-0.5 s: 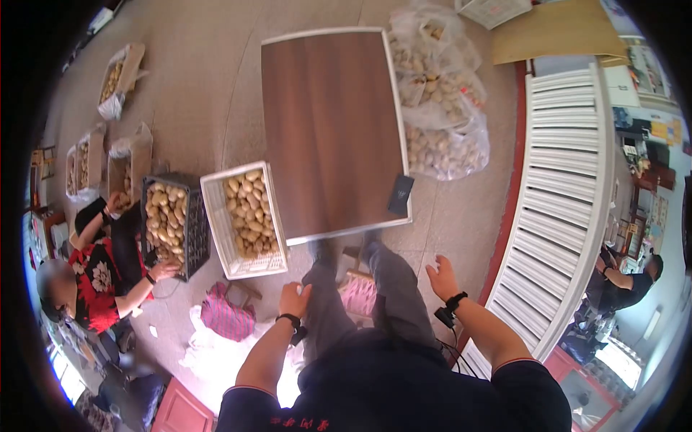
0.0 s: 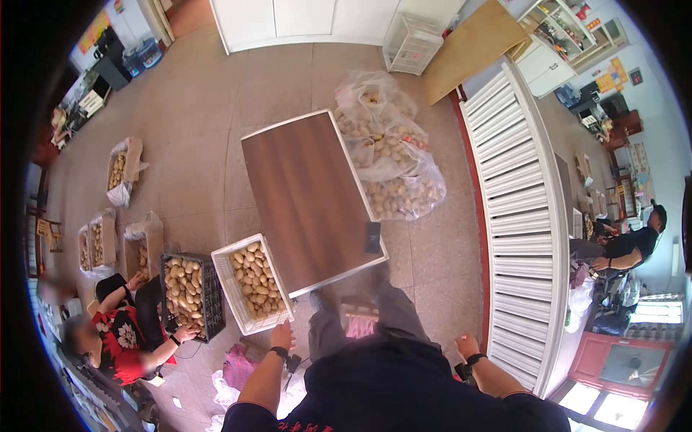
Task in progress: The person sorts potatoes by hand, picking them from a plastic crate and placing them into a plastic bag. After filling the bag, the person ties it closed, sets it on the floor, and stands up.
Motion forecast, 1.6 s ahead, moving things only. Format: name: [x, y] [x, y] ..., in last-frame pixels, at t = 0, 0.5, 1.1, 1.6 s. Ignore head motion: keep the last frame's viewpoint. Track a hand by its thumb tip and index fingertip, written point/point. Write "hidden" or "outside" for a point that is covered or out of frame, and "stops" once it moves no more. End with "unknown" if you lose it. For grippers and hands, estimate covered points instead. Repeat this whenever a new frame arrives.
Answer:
left hand: [288, 320]/[291, 327] [323, 347]/[319, 350] [389, 309]/[381, 317] [396, 248]/[392, 258]
right hand: [454, 339]/[461, 336] [464, 299]/[466, 296] [485, 297]/[484, 298] [508, 256]/[505, 257]

